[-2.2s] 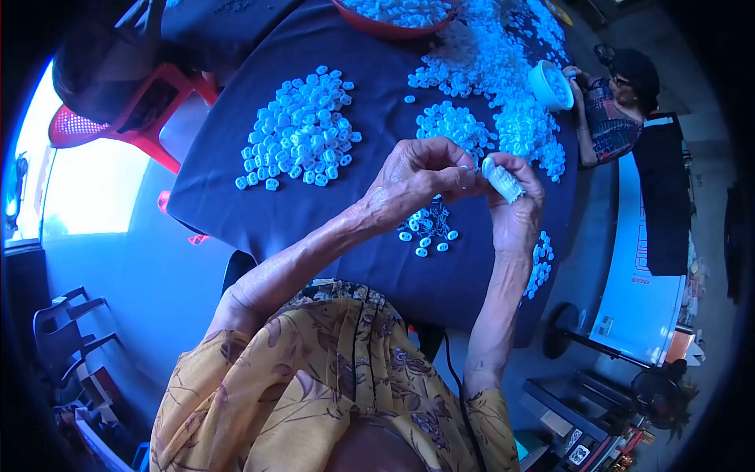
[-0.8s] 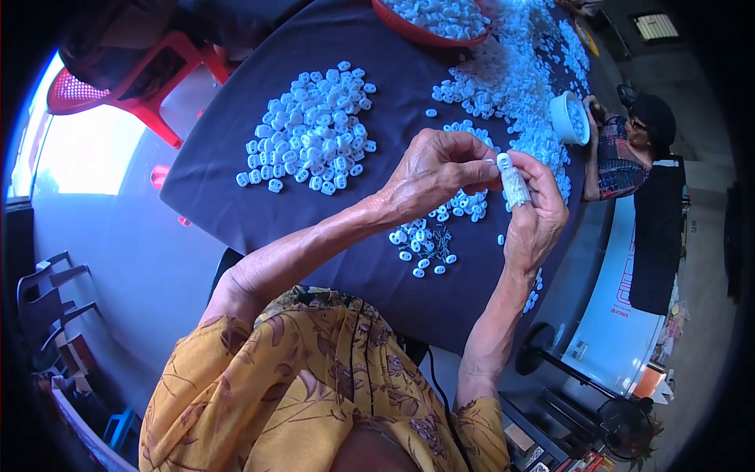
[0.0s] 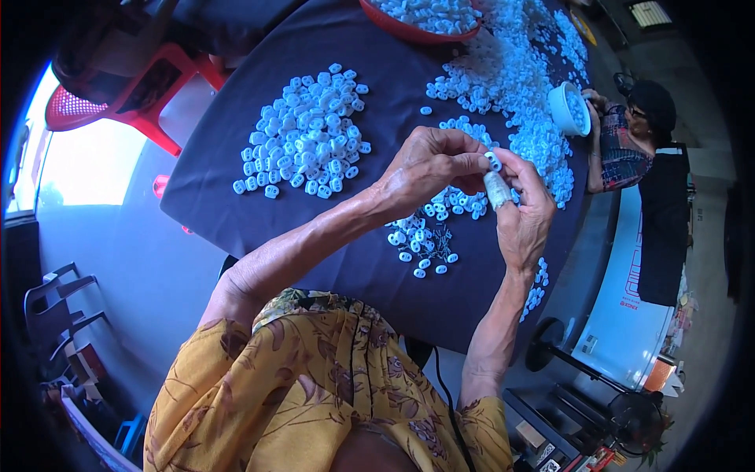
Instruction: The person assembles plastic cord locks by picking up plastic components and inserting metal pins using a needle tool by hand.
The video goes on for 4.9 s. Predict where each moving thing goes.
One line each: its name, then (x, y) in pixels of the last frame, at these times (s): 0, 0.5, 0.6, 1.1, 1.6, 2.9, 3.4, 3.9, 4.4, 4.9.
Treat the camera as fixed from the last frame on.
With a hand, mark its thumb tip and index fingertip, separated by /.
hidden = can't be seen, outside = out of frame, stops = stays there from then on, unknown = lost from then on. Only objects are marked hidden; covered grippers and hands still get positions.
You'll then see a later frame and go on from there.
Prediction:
white oval cord lock shell: (493, 162) (490, 166) (492, 169) (497, 174) (491, 188) (490, 198) (489, 205) (489, 208) (485, 196) (421, 152)
left hand: (491, 160)/(490, 164) (481, 149)/(484, 164) (486, 152)/(483, 168) (496, 166)/(492, 177) (496, 174)/(489, 186) (493, 186)/(489, 193) (491, 192)/(487, 201) (490, 196)/(487, 203) (485, 184)/(483, 193) (412, 138)/(413, 149)
right hand: (495, 175)/(499, 151) (489, 184)/(497, 156) (491, 183)/(499, 156) (496, 194)/(505, 162) (498, 204)/(502, 180) (496, 212)/(502, 196) (494, 212)/(501, 209) (500, 217)/(502, 213) (486, 212)/(496, 203) (467, 212)/(468, 205)

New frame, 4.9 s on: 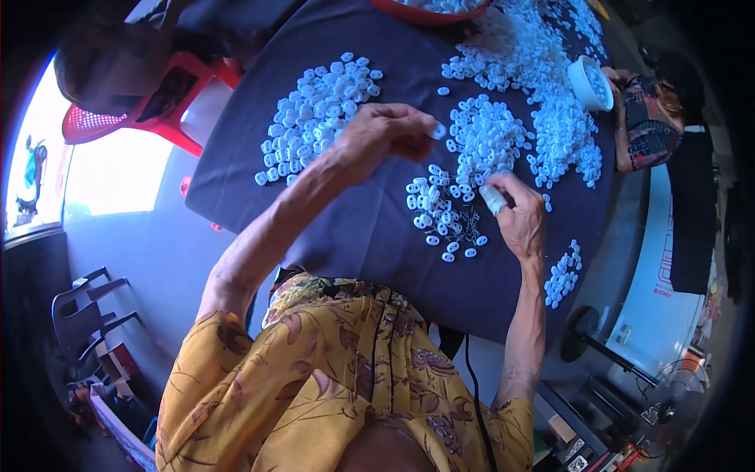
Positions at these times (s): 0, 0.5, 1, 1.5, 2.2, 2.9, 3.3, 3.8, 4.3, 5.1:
white oval cord lock shell: (438, 131) (400, 123) (382, 130) stops
left hand: (425, 116)/(429, 128) (396, 117)/(394, 119) (372, 139)/(372, 127) (474, 207)/(474, 200) (476, 213)/(471, 205) (463, 230)/(462, 221) (446, 171)/(451, 156) (451, 200)/(449, 190) (450, 186)/(455, 181) (483, 159)/(485, 165)
right hand: (490, 190)/(491, 183) (499, 179)/(496, 171) (471, 217)/(470, 211) (496, 205)/(492, 203) (486, 210)/(481, 211) (475, 228)/(472, 225) (496, 213)/(491, 210) (502, 205)/(496, 203) (500, 205)/(496, 202) (507, 198)/(499, 188)

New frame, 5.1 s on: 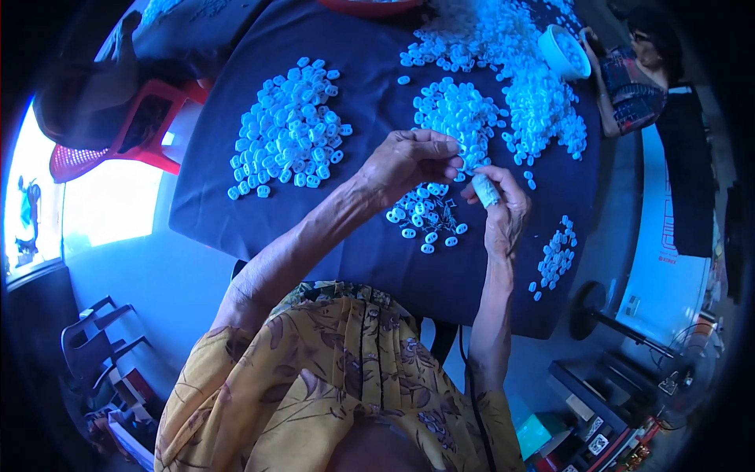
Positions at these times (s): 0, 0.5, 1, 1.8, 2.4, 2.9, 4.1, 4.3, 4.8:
white oval cord lock shell: (461, 228) (461, 228) (461, 228) (461, 228) (461, 228) (461, 228) (495, 131) stops
small white cord lock plunger: (458, 146) (462, 143) (452, 139) (461, 149) (468, 155) (454, 140) (469, 134) stops
small metal spring pin: hidden hidden (475, 154) (474, 154) (474, 160) hidden (482, 138) stops
left hand: (450, 145)/(454, 150) (456, 142)/(463, 147) (452, 142)/(459, 136) (462, 157)/(468, 147) (468, 162)/(473, 148) (455, 147)/(457, 139) (475, 142)/(478, 140) stops
right hand: (482, 181)/(473, 172) (484, 159)/(477, 145) (497, 160)/(486, 143) (487, 163)/(479, 148) (492, 170)/(484, 151) (492, 196)/(488, 182) (512, 140)/(508, 114) (515, 146)/(510, 117) (516, 153)/(505, 114)

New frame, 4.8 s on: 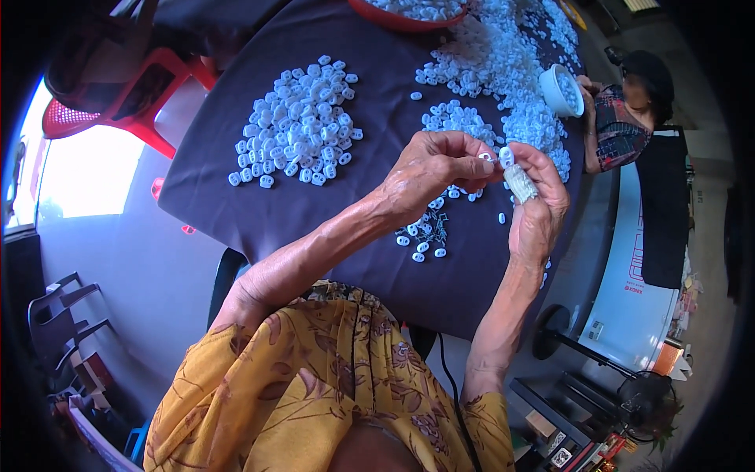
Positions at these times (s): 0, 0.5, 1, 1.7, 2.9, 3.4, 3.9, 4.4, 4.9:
white oval cord lock shell: (506, 157) (506, 159) (504, 161) (503, 167) (489, 177) (492, 178) (487, 189) (482, 194) (454, 245)
left hand: (492, 166)/(491, 166) (491, 166)/(491, 167) (494, 171)/(495, 169) (492, 173)/(496, 164) (484, 159)/(481, 175) (487, 170)/(483, 180) (484, 172)/(481, 186) (476, 178)/(473, 190) (451, 236)/(445, 244)
right hand: (518, 179)/(514, 144) (520, 190)/(513, 147) (513, 180)/(513, 149) (512, 185)/(508, 154) (487, 187)/(490, 159) (490, 194)/(494, 160) (487, 203)/(489, 175) (483, 203)/(485, 190) (454, 251)/(458, 245)

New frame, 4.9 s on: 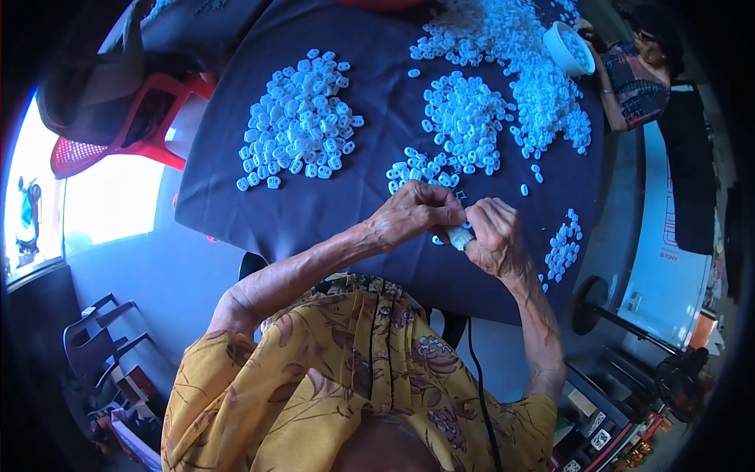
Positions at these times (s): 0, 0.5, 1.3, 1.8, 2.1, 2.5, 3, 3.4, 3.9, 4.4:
left hand: (465, 215)/(461, 223) (447, 215)/(449, 221) (336, 134)/(337, 123) (453, 181)/(456, 173) (468, 183)/(466, 177) (467, 186)/(465, 183) (467, 171)/(463, 172) (454, 169)/(452, 162) (462, 174)/(465, 164) (490, 156)/(486, 154)
right hand: (473, 230)/(475, 223) (458, 230)/(464, 220) (468, 185)/(461, 176) (474, 186)/(471, 179) (476, 182)/(472, 182) (481, 182)/(477, 178) (481, 175)/(476, 171) (486, 183)/(482, 177) (493, 183)/(488, 181) (515, 177)/(505, 159)

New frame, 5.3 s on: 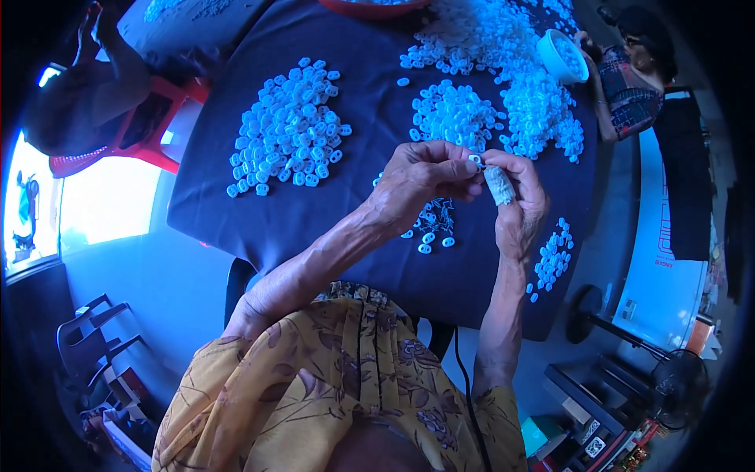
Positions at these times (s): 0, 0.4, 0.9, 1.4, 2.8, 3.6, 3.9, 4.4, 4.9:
white oval cord lock shell: (448, 242) (448, 242) (448, 242) (448, 242) (448, 242) (481, 205) (500, 127) (481, 115) (492, 106)
small white cord lock plunger: (474, 159) (475, 162) (476, 162) (479, 160) (459, 142) (457, 135) (463, 131) (462, 113) (468, 114)
small metal spring pin: (483, 166) (483, 167) (482, 168) (484, 164) hidden hidden (476, 134) (473, 117) (481, 116)
left hand: (471, 160)/(475, 164) (472, 162)/(474, 165) (473, 164)/(475, 167) (477, 164)/(477, 166) (458, 145)/(458, 149) (458, 137)/(457, 141) (466, 132)/(466, 136) (467, 115)/(469, 120) (472, 118)/(477, 123)
right hand: (498, 176)/(491, 161) (496, 176)/(492, 162) (494, 175)/(492, 162) (497, 175)/(493, 159) (477, 214)/(477, 201) (482, 210)/(481, 199) (508, 132)/(503, 120) (499, 126)/(490, 106) (512, 116)/(504, 98)

